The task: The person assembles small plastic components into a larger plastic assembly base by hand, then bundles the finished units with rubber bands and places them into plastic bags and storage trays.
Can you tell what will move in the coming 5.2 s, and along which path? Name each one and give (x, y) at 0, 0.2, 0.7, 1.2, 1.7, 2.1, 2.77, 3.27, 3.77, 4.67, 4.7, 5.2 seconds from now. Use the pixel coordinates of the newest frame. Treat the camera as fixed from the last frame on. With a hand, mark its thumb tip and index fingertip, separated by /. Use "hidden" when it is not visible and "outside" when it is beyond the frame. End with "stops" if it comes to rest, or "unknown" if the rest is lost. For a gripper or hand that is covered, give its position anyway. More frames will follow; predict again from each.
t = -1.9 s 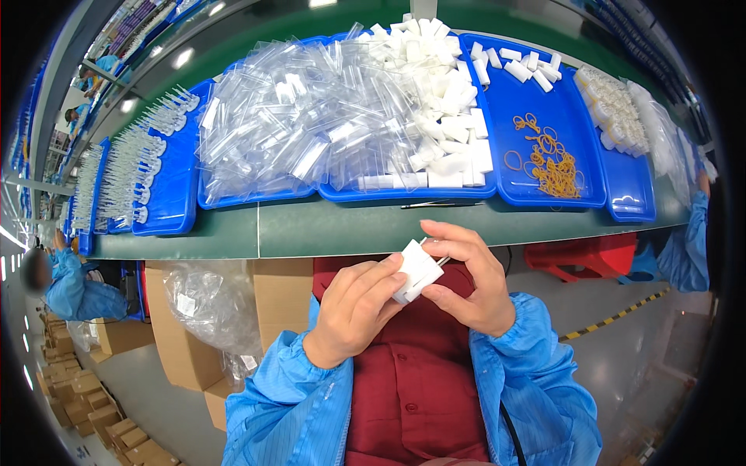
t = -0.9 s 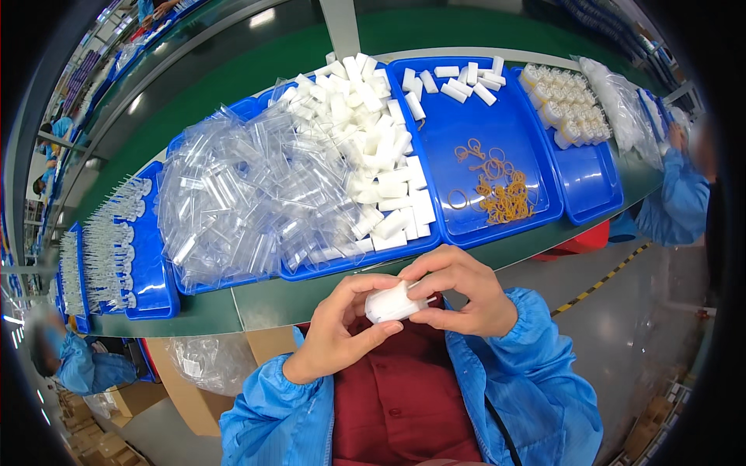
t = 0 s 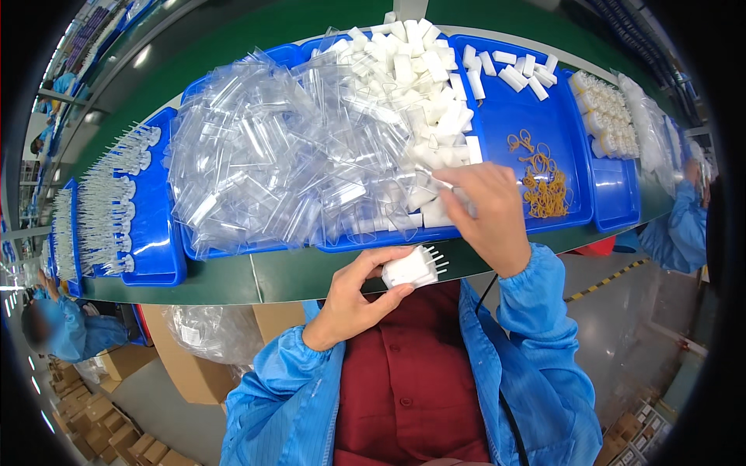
white pronged plastic assembly: (411, 269) (411, 270) (411, 263) (412, 259) (410, 259) (405, 257) (402, 252) (407, 259) (427, 263) (418, 282) (417, 282) (399, 280)
clear plastic sleeve: (434, 177) (436, 177) (470, 173) (477, 229) (452, 244) (449, 253) (439, 266) (439, 262) (434, 274) (426, 299) (425, 299) (400, 297)
left hand: (409, 288)/(405, 251) (412, 292)/(404, 250) (410, 287)/(406, 247) (411, 284)/(397, 257) (412, 281)/(403, 255) (409, 280)/(408, 255) (409, 278)/(405, 258) (410, 283)/(405, 258) (404, 291)/(414, 261) (410, 305)/(413, 268) (410, 306)/(413, 269) (397, 308)/(403, 282)
right hand: (450, 196)/(444, 174) (446, 192)/(439, 171) (484, 182)/(478, 146) (487, 234)/(477, 187) (461, 253)/(452, 217) (452, 259)/(454, 230) (447, 269)/(446, 248) (442, 271)/(441, 250) (466, 260)/(466, 237) (445, 301)/(454, 294) (444, 301)/(454, 295) (425, 297)/(431, 285)

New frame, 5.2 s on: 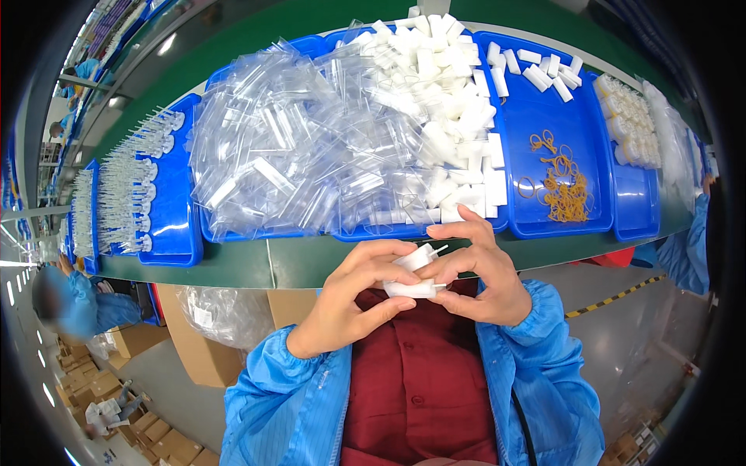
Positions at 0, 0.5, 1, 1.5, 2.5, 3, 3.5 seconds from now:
white pronged plastic assembly: (413, 273) (420, 267) (436, 254) (436, 250) (431, 252) (432, 249) (443, 257)
clear plastic sleeve: hidden (453, 179) (474, 189) (482, 231) (468, 251) (457, 251) (450, 266)
left hand: (408, 302)/(416, 275) (420, 294)/(419, 266) (434, 279)/(439, 248) (437, 275)/(438, 248) (435, 272)/(433, 252) (431, 269)/(434, 243) (420, 285)/(434, 258)
right hand: (437, 293)/(444, 280) (463, 189)/(462, 171) (494, 201)/(487, 159) (482, 237)/(498, 200) (458, 256)/(485, 230) (461, 253)/(473, 227) (475, 249)/(483, 234)

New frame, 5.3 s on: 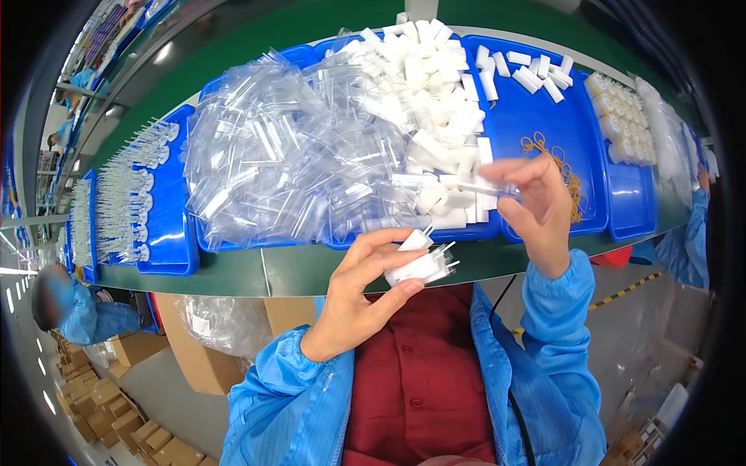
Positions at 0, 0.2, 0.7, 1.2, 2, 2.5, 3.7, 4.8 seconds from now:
clear plastic sleeve: (484, 188) (507, 230) (449, 254) (433, 264) (447, 266) (444, 263) (431, 284) hidden
left hand: (418, 285)/(422, 253) (424, 280)/(428, 249) (420, 277)/(423, 247) (414, 271)/(413, 252) (417, 281)/(418, 264) (418, 284)/(425, 253) (408, 301)/(415, 265) (412, 288)/(405, 255)
right hand: (502, 200)/(514, 174) (516, 226)/(519, 194) (467, 251)/(472, 219) (449, 267)/(466, 242) (454, 265)/(469, 244) (457, 260)/(463, 233) (447, 282)/(448, 261) (471, 228)/(472, 175)

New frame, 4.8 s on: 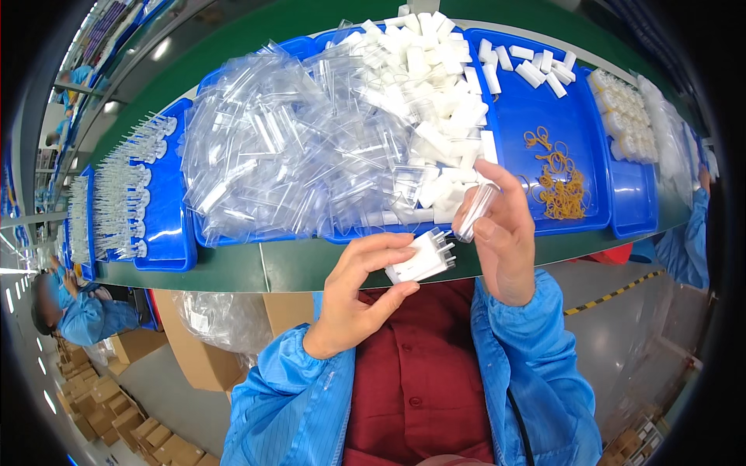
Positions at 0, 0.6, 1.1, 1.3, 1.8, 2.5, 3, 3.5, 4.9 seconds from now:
white pronged plastic assembly: (420, 259) (415, 250) (407, 253) (404, 253) (413, 253) (415, 254) (430, 262) (430, 270) (402, 258)
clear plastic sleeve: (476, 211) (455, 237) (452, 246) (447, 244) (445, 247) (441, 252) (449, 262) (440, 281) hidden
left hand: (414, 283)/(407, 250) (415, 276)/(407, 248) (416, 265)/(406, 244) (414, 259)/(403, 240) (411, 266)/(411, 250) (415, 270)/(413, 247) (402, 286)/(406, 259) (411, 297)/(408, 264) (408, 288)/(399, 261)
right hand: (474, 222)/(474, 168) (466, 240)/(464, 200) (461, 250)/(464, 219) (455, 253)/(458, 223) (453, 253)/(456, 226) (447, 253)/(451, 230) (471, 251)/(475, 216) (450, 282)/(462, 246) (448, 225)/(457, 194)

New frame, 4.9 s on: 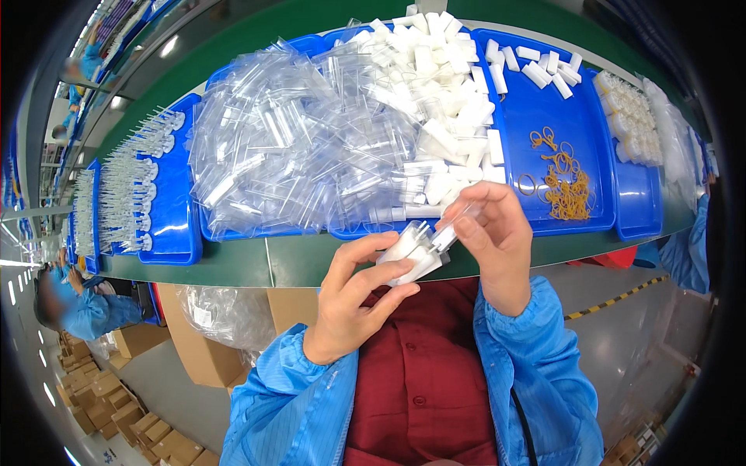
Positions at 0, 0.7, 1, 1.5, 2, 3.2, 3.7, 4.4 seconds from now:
white pronged plastic assembly: (409, 254) (410, 253) (407, 250) (410, 250) (418, 255) (442, 263) (435, 263) (438, 275)
clear plastic sleeve: (456, 226) (449, 243) (440, 252) (449, 250) (450, 260) (455, 268) hidden hidden
left hand: (414, 285)/(406, 256) (414, 278)/(408, 252) (412, 274)/(404, 249) (415, 269)/(409, 247) (417, 268)/(417, 253) (427, 291)/(423, 244) (468, 278)/(458, 256) (471, 306)/(464, 285)
right hand: (455, 222)/(464, 191) (442, 246)/(465, 215) (435, 254)/(458, 230) (446, 249)/(467, 221) (442, 259)/(472, 237) (451, 269)/(465, 234) (438, 304)/(452, 245) (458, 315)/(456, 247)

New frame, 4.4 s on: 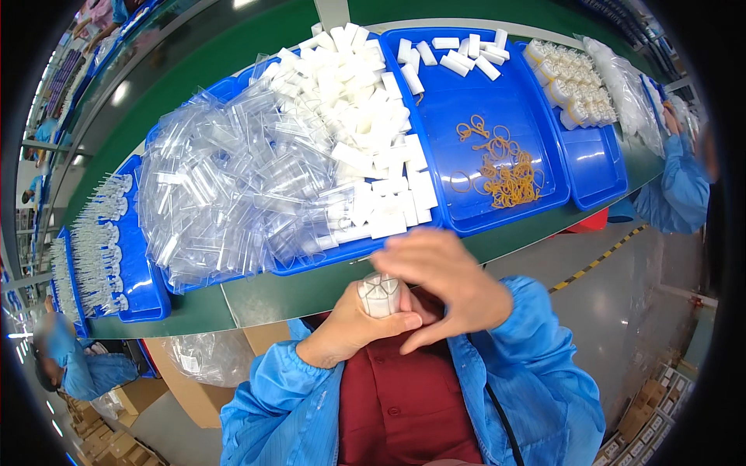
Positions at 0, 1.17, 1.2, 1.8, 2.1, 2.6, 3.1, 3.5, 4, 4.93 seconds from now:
white pronged plastic assembly: (379, 295) (378, 296) (386, 298) (330, 293) (386, 298) (399, 273) (387, 296) (376, 299) (381, 287) (382, 287)
yellow rubber band: hidden (392, 287) (392, 291) (390, 271) (416, 268) (390, 278) (387, 299) (378, 301) (383, 289) (384, 288)
left hand: (417, 320)/(409, 298) (412, 325)/(402, 308) (413, 330)/(404, 311) (371, 272)/(347, 242) (422, 292)/(398, 243) (396, 300)/(361, 216) (388, 334)/(366, 258) (382, 329)/(353, 263) (379, 328)/(353, 256) (390, 331)/(360, 257)
right hand: (407, 329)/(386, 266) (386, 335)/(368, 244) (388, 344)/(353, 259) (543, 217)/(465, 186) (411, 251)/(414, 162) (391, 295)/(385, 273) (407, 330)/(384, 253) (396, 332)/(374, 260) (404, 327)/(387, 243) (412, 313)/(390, 243)

